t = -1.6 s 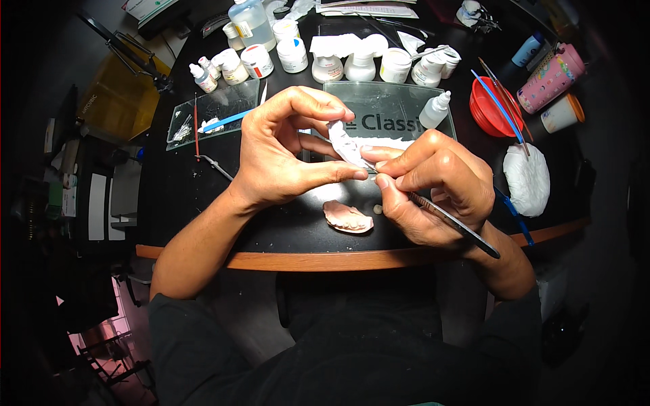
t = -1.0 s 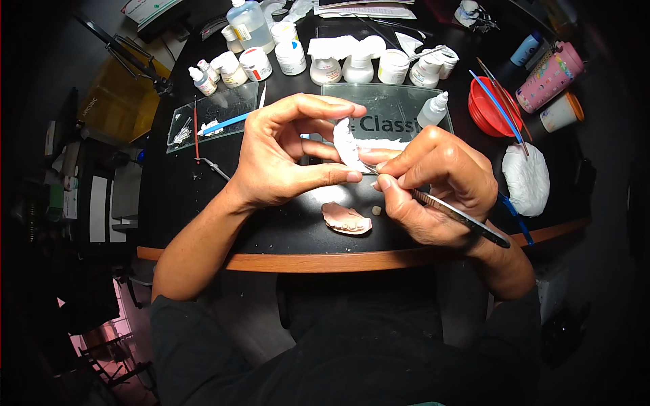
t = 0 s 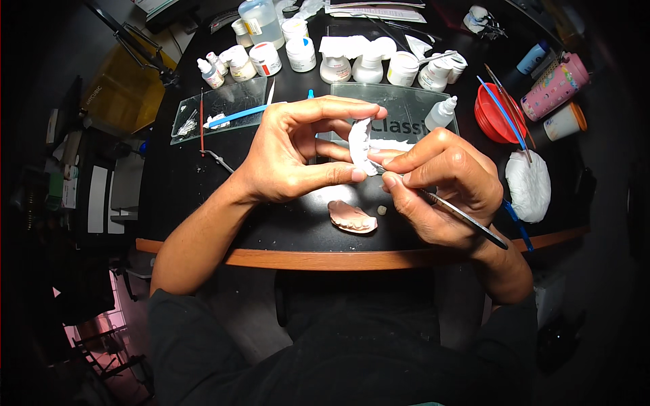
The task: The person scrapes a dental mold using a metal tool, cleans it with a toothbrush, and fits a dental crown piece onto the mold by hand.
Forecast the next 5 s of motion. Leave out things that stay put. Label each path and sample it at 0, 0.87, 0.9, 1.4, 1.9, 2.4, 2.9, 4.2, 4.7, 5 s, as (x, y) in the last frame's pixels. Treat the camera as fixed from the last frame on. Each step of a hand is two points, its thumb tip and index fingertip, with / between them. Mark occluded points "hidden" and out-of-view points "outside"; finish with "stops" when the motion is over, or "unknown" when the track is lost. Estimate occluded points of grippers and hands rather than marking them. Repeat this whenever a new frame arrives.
metal scalpel: (445, 206) (436, 211) (436, 211) (443, 210) (436, 209) (431, 213) (431, 213) (442, 206) (446, 196) (445, 197)
left hand: (354, 178)/(375, 107) (359, 172)/(356, 115) (359, 172)/(355, 115) (357, 172)/(365, 110) (353, 177)/(378, 115) (350, 182)/(377, 125) (351, 180)/(379, 124) (353, 176)/(361, 112) (357, 176)/(376, 110) (356, 176)/(376, 112)
right hand: (386, 179)/(410, 185) (387, 175)/(403, 181) (386, 175)/(402, 181) (389, 176)/(404, 179) (384, 177)/(399, 181) (378, 188)/(397, 192) (378, 188)/(397, 192) (387, 177)/(407, 181) (391, 174)/(412, 179) (392, 175)/(416, 181)

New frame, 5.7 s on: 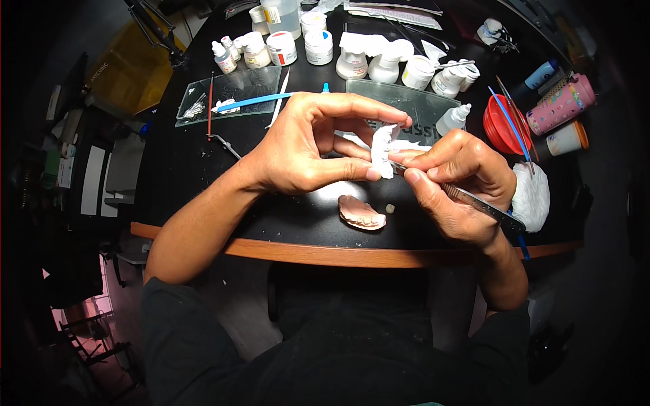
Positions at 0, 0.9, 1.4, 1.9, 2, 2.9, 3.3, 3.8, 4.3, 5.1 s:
white plaster dental mold: (381, 149) (380, 158) (379, 159) (378, 163) (377, 162) (354, 157) (353, 154) (353, 149) (350, 144) (370, 172)
metal scalpel: (459, 195) (462, 197) (462, 200) (462, 201) (462, 200) (460, 190) (436, 174) (407, 209) (415, 215) (415, 215)
blue toothbrush: (520, 238) (520, 238) (520, 238) (520, 238) (520, 238) (520, 238) (520, 238) (520, 238) (496, 179) (472, 237)
left hand: (370, 173)/(398, 116) (367, 182)/(401, 130) (365, 181)/(398, 129) (365, 183)/(397, 133) (365, 184)/(397, 134) (341, 177)/(373, 149) (342, 170)/(367, 135) (344, 165)/(367, 129) (336, 158)/(369, 124) (359, 207)/(392, 163)
right hand: (407, 174)/(430, 179) (407, 180)/(435, 186) (405, 183)/(434, 191) (406, 183)/(436, 191) (404, 185)/(435, 191) (409, 178)/(428, 181) (418, 194)/(418, 185) (415, 216)/(417, 204) (486, 178)/(494, 176) (457, 220)/(458, 205)

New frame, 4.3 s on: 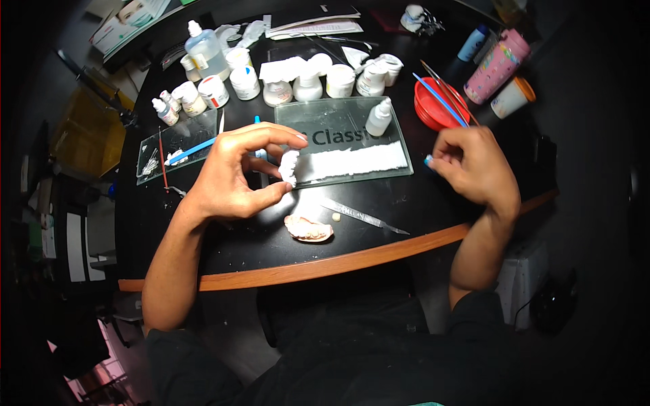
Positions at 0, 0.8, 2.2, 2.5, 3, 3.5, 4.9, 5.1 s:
white plaster dental mold: (288, 166) (310, 188) (299, 144) (292, 144) (295, 149) (294, 148) (311, 164) (311, 164)
blue toothbrush: (433, 162) (408, 226) (401, 196) (438, 200) stops
small ivory dental crown: (336, 216) (336, 216) (336, 216) (335, 216) hidden hidden (317, 163) (316, 167)
left hand: (279, 183)/(301, 144) (307, 222)/(329, 175) (306, 171)/(307, 125) (300, 164)/(302, 123) (307, 170)/(297, 125) (310, 170)/(295, 125) (328, 190)/(308, 142) (328, 190)/(307, 142)
right hand: (432, 163)/(439, 158) (407, 211)/(403, 197) (404, 193)/(399, 187) (347, 219)/(345, 210) (351, 218)/(348, 211) (340, 216)/(348, 206) (330, 167)/(326, 161) (328, 170)/(326, 165)

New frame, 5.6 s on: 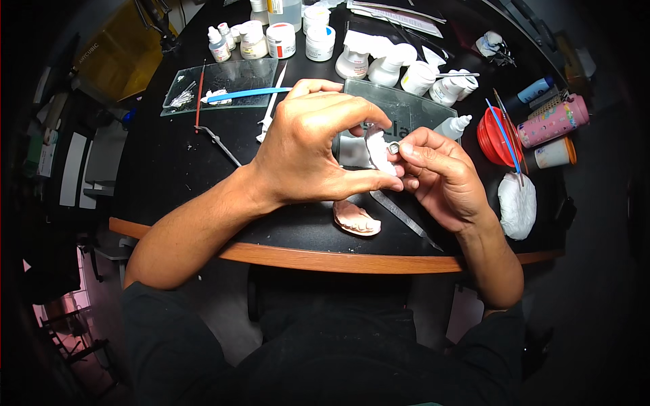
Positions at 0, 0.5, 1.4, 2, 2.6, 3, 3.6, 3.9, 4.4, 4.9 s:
white plaster dental mold: (378, 151) (378, 153) (378, 165) (378, 158) (377, 157) (375, 159) (373, 156) (373, 158) (376, 163) (374, 164)
small ivory dental crown: (393, 148) (394, 148) (401, 143) (392, 157) (386, 171) hidden hidden hidden hidden hidden
left hand: (382, 182)/(381, 124) (380, 181)/(382, 126) (378, 198)/(392, 139) (380, 191)/(387, 130) (379, 188)/(385, 132) (379, 189)/(380, 134) (382, 185)/(369, 136) (382, 185)/(369, 136) (380, 189)/(374, 139) (384, 193)/(372, 143)
right hand: (409, 146)/(402, 148) (411, 146)/(401, 148) (417, 142)/(407, 141) (396, 160)/(396, 153) (387, 177)/(387, 170) (388, 178)/(386, 171) (399, 178)/(387, 166) (393, 178)/(387, 170) stops

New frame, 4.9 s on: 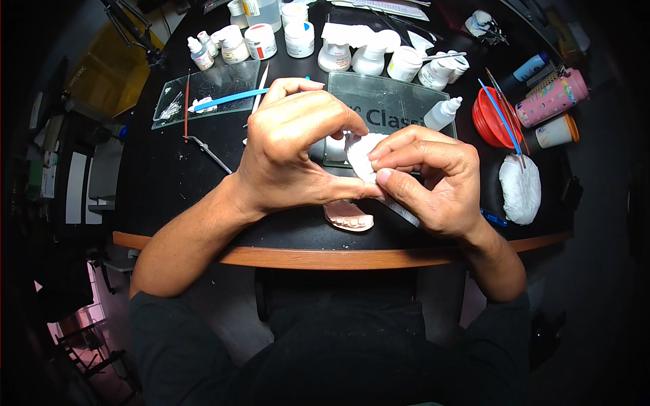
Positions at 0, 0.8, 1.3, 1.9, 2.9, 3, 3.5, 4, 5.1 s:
white plaster dental mold: (361, 157) (361, 159) (360, 159) (361, 156) (349, 120) (346, 121) (351, 116) (344, 113) (333, 115)
metal scalpel: (400, 210) (400, 210) (400, 210) (400, 210) (400, 210) (400, 210) (389, 208) (392, 197) (392, 222)
small ivory dental crown: hidden hidden hidden (373, 165) (412, 193) stops
left hand: (374, 186)/(355, 136) (371, 185)/(356, 138) (368, 187)/(357, 136) (371, 182)/(360, 133) (356, 151)/(353, 83) (355, 149)/(351, 81) (359, 152)/(353, 78) (360, 145)/(347, 81) (351, 133)/(345, 111)
right hand: (380, 173)/(373, 166) (376, 174)/(374, 170) (377, 175)/(374, 172) (377, 170)/(377, 169) (420, 195)/(423, 185) (415, 212)/(421, 198) (410, 221)/(411, 211) (407, 207)/(412, 198) (433, 217)/(437, 199)

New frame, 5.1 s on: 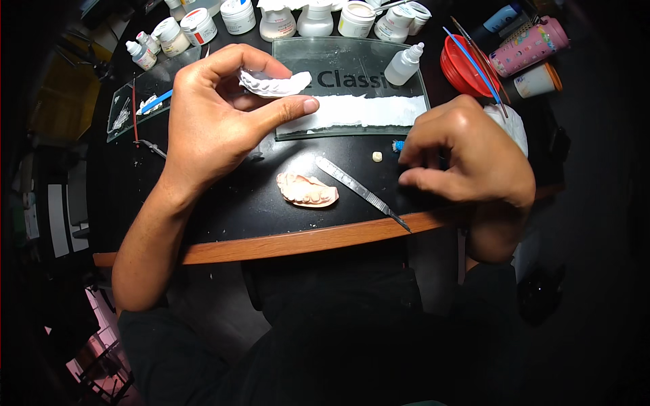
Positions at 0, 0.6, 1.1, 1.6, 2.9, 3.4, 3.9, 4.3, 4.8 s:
white plaster dental mold: (275, 85) (290, 79) (309, 93) (308, 98) (310, 105) stops
metal scalpel: (363, 193) (380, 171) (462, 120) (411, 152) (401, 186) (403, 187) (406, 187) (409, 186) (417, 185)
left hand: (298, 102)/(288, 79) (297, 100)/(295, 68) (312, 120)/(308, 88) (315, 128)/(307, 94) (315, 140)/(302, 107) (319, 140)/(304, 106) (320, 140)/(301, 108) (320, 138)/(301, 102) (315, 137)/(302, 99)
right hand: (409, 182)/(410, 161) (406, 180)/(408, 170) (424, 121)/(443, 98) (360, 123)/(357, 103) (345, 144)/(364, 146) (340, 154)/(364, 148) (340, 158)/(369, 157) (348, 153)/(372, 154) (358, 150)/(374, 152)

